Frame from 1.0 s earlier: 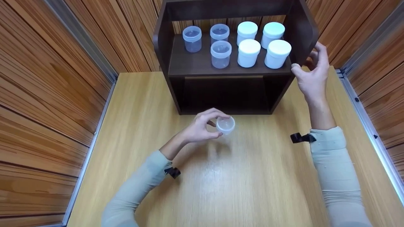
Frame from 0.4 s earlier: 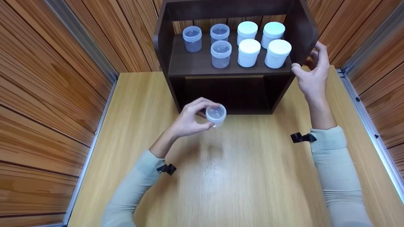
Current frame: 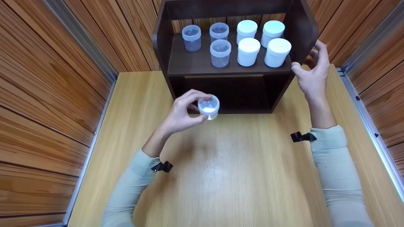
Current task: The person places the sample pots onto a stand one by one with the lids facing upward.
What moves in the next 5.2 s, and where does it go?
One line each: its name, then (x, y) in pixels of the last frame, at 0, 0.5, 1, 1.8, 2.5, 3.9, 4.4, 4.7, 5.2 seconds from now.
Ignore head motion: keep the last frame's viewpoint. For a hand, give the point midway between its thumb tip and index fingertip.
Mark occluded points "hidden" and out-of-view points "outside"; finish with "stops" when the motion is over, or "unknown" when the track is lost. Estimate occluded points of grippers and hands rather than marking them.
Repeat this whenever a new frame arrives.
translucent plastic sample pot: (209, 107) (199, 87) (196, 69) (193, 53) stops
left hand: (212, 107) (202, 87) (199, 69) (196, 51) (196, 50) (196, 52) (193, 54) (191, 60) (186, 66)

